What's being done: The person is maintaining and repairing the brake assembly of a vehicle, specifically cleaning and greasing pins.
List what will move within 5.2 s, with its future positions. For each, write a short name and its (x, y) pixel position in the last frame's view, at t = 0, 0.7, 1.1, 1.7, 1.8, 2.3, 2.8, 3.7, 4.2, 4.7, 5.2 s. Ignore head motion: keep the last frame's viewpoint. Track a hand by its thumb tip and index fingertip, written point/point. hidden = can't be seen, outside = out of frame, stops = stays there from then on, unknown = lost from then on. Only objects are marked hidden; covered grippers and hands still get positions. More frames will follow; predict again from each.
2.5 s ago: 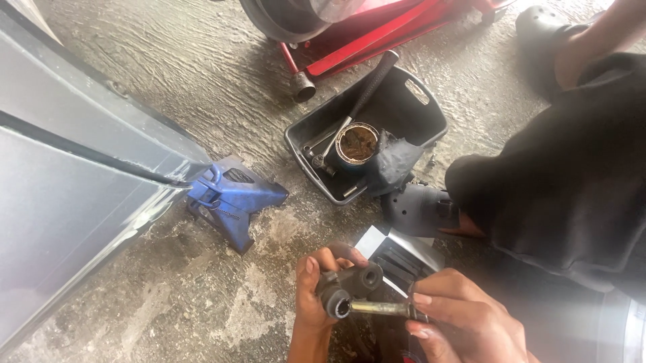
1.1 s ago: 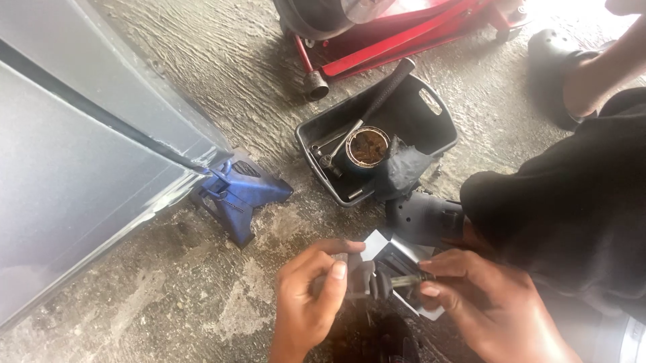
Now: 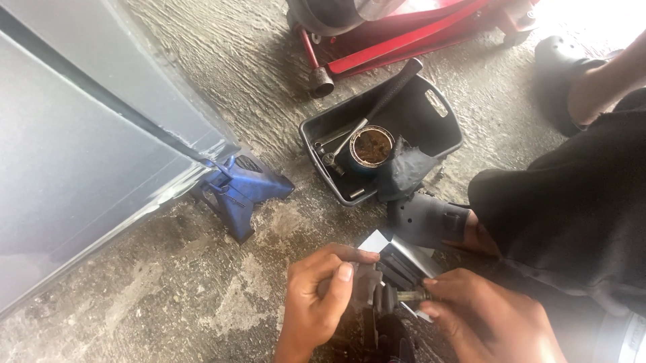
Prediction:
metal brake caliper bracket: (365, 308) (360, 309) (349, 312) (361, 320) (362, 320) (359, 317) (359, 320) (356, 322) (349, 314) (365, 316) (374, 322)
metal caliper slide pin: (412, 296) (410, 293) (403, 311) (403, 313) (402, 303) (386, 306) (386, 327) (392, 307) (396, 283) (413, 287) (422, 303)
left hand: (349, 264)/(368, 261) (343, 258)/(358, 261) (330, 263)/(349, 276) (345, 262)/(368, 264) (347, 263)/(367, 264) (334, 251)/(354, 269) (325, 254)/(338, 283) (327, 256)/(343, 273) (330, 258)/(343, 267) (348, 264)/(352, 285) (361, 262)/(381, 261)
right hand: (427, 307)/(435, 284) (428, 302)/(445, 289) (401, 316)/(421, 299) (415, 321)/(419, 305) (417, 318)/(422, 300) (391, 327)/(402, 297) (415, 349)/(420, 328) (401, 333)/(409, 311) (411, 285)/(403, 266) (426, 263)/(394, 231) (454, 280)/(450, 239)

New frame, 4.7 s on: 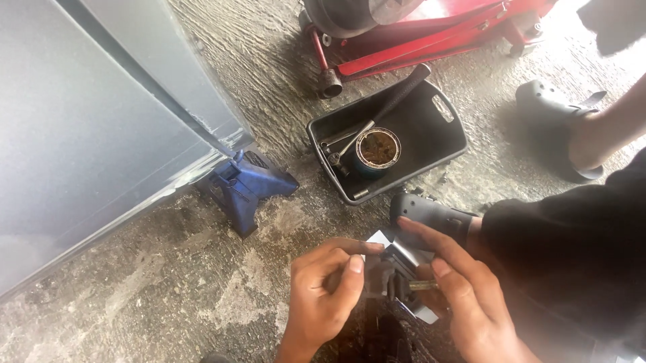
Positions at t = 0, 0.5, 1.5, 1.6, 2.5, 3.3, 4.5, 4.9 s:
metal brake caliper bracket: (373, 311) (382, 317) (370, 307) (368, 300) (357, 270) (324, 276) (317, 279) (305, 270)
metal caliper slide pin: (422, 285) (432, 302) (421, 259) (412, 258) (362, 225) (331, 229) hidden (305, 242)
dark gray rag: (614, 22) (614, 22) (614, 22) (614, 22) (614, 22) (614, 22) (512, 139) (522, 143)
left hand: (359, 259)/(361, 280) (372, 258)/(391, 259) (346, 250)/(361, 267) (340, 246)/(355, 259) (316, 229)/(328, 245) (303, 229)/(307, 254) (304, 245)/(288, 233) (289, 254)/(274, 244)
right hand: (436, 263)/(405, 230) (464, 280)/(462, 240) (440, 331)/(452, 227) (418, 318)/(422, 229) (398, 262)/(409, 203) (349, 291)/(342, 299) (498, 113)/(509, 114) (492, 120)/(493, 128)

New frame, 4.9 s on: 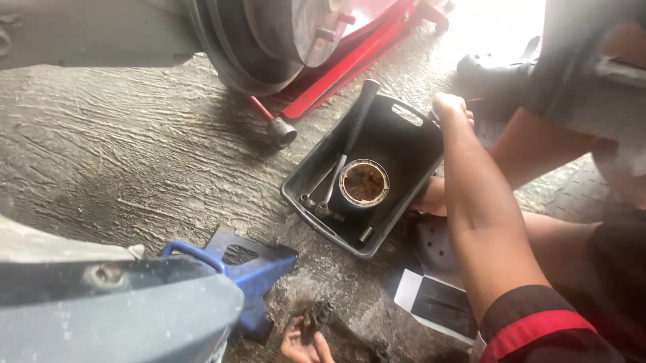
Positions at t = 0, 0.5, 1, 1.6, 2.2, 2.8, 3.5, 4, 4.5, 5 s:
metal brake caliper bracket: (341, 341) (346, 340) (348, 351) (333, 333) (375, 346) (391, 343) (412, 346) (417, 348) (418, 346) outside
metal caliper slide pin: (326, 309) (331, 306) (331, 312) (317, 281) (347, 286) (387, 293) (414, 294) (423, 293) (412, 289) (411, 288)
metal caliper slide pin: hidden (387, 351) (387, 357) (366, 329) (393, 326) (422, 328) (455, 336) (466, 336) hidden hidden
dark gray rag: (485, 119) (478, 107) (398, 97) outside outside outside outside outside outside outside
right hand: (439, 104)/(442, 109) (454, 98)/(465, 94) (444, 57)/(434, 52) (407, 252)/(399, 242) (474, 290)/(452, 297) (479, 310)/(465, 305) (479, 316)/(467, 303) (480, 298)/(464, 297) (468, 318)/(461, 353) (456, 315)/(447, 314)

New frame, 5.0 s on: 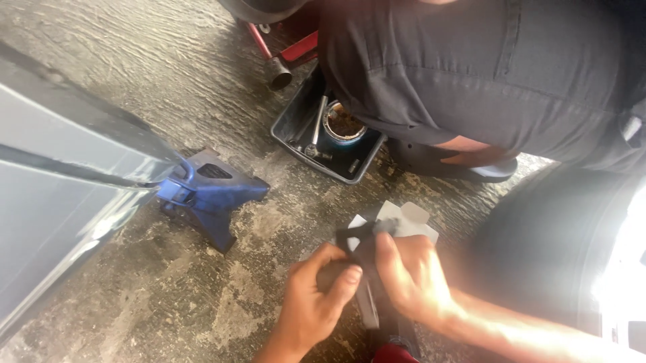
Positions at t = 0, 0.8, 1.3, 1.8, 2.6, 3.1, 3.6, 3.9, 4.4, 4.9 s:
metal brake caliper bracket: (348, 272) (331, 258) (335, 269) (334, 269) (316, 270) (314, 277) (312, 268) (342, 301) (330, 278) (336, 295)
metal caliper slide pin: hidden hidden hidden hidden (355, 266) (369, 275) hidden hidden hidden hidden
dark gray rag: (365, 246) (361, 261) (371, 260) (345, 245) (377, 250) (361, 261) (341, 245) (376, 219) (347, 244) (349, 221)
left hand: (359, 274)/(358, 268) (348, 273)/(340, 263) (371, 290)/(357, 276) (349, 283)/(339, 274) (333, 287)/(328, 281) (352, 301)/(334, 291) (377, 315)/(346, 293) (343, 293)/(342, 282) (367, 300)/(345, 277) (343, 291)/(339, 278)
right hand: (378, 239)/(376, 243) (361, 246)/(358, 244) (380, 250)/(376, 269) (357, 262)/(354, 249) (414, 253)/(410, 237) (385, 262)/(383, 271) (369, 263)/(355, 275) (346, 242)/(351, 245) (392, 236)/(382, 274) (359, 267)/(351, 245)

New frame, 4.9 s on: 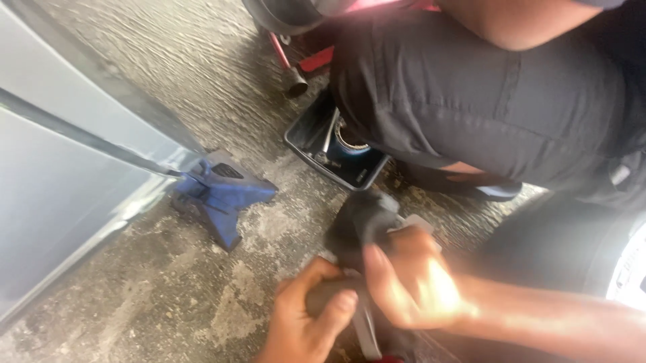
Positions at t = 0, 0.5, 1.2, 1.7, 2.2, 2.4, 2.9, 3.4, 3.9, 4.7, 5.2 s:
metal brake caliper bracket: (345, 298) (335, 287) (337, 327) (345, 302) (359, 313) (338, 291) (350, 322) (343, 302) (336, 293) (322, 284) (325, 291)
metal caliper slide pin: hidden hidden hidden hidden hidden (360, 225) (363, 231) (367, 238) (364, 230) (358, 217) (363, 223)
metal caliper slide pin: hidden hidden hidden hidden hidden hidden hidden hidden (382, 308) (399, 332) (395, 337)
dark gray rag: (361, 228) (334, 252) (339, 260) (343, 243) (368, 273) (343, 258) (355, 270) (348, 269) (378, 270) (373, 291) (373, 291)
left hand: (352, 295)/(348, 283) (381, 314)/(358, 286) (356, 327)/(368, 308) (362, 307)/(345, 289) (369, 322)/(361, 304) (372, 326)/(348, 308) (347, 308)/(353, 307) (364, 320)/(347, 307) (341, 320)/(331, 310) outside/(337, 325) outside/(337, 326)
right hand: (369, 273)/(362, 251) (380, 266)/(375, 283) (389, 334)/(414, 314) (379, 289)/(375, 259) (395, 294)/(383, 319) (376, 289)/(366, 299) (392, 331)/(393, 310) (380, 272)/(402, 319) (419, 350)/(443, 346) (402, 356)/(396, 317) (403, 350)/(395, 317)

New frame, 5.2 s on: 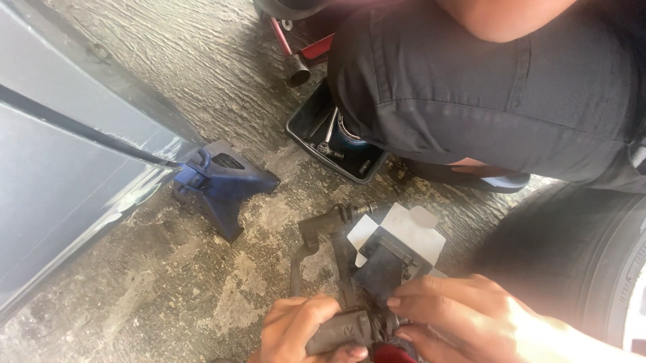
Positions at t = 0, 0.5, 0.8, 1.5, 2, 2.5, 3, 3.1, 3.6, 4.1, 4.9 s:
metal brake caliper bracket: (327, 276) (323, 277) (316, 274) (315, 279) (337, 295) (358, 310) (360, 329) (359, 331) (327, 295) (342, 313) (330, 297)
metal caliper slide pin: (366, 209) (365, 205) (370, 192) (366, 192) (394, 223) (400, 267) (409, 307) (410, 301) (367, 240) (390, 273) (372, 250)
metal caliper slide pin: (398, 322) (403, 336) (412, 346) hidden hidden (399, 337) (398, 341) (400, 345) (396, 341) (393, 337) (390, 329)
left hand: (366, 351)/(339, 310) (343, 348)/(344, 322) (344, 357)/(342, 339) (338, 357)/(332, 338) (352, 357)/(344, 343) (370, 344)/(363, 327) (363, 332)/(358, 344) (365, 335)/(363, 341) (367, 353)/(342, 327) (354, 338)/(347, 333) (351, 342)/(338, 325)
right hand: (406, 335)/(399, 303) (415, 347)/(417, 322) (406, 315)/(405, 318) (405, 362)/(396, 339) (420, 332)/(411, 327) (414, 320)/(410, 310) (424, 303)/(414, 309) (427, 303)/(414, 312) (396, 324)/(394, 336) (401, 336)/(408, 315) (410, 295)/(412, 326)

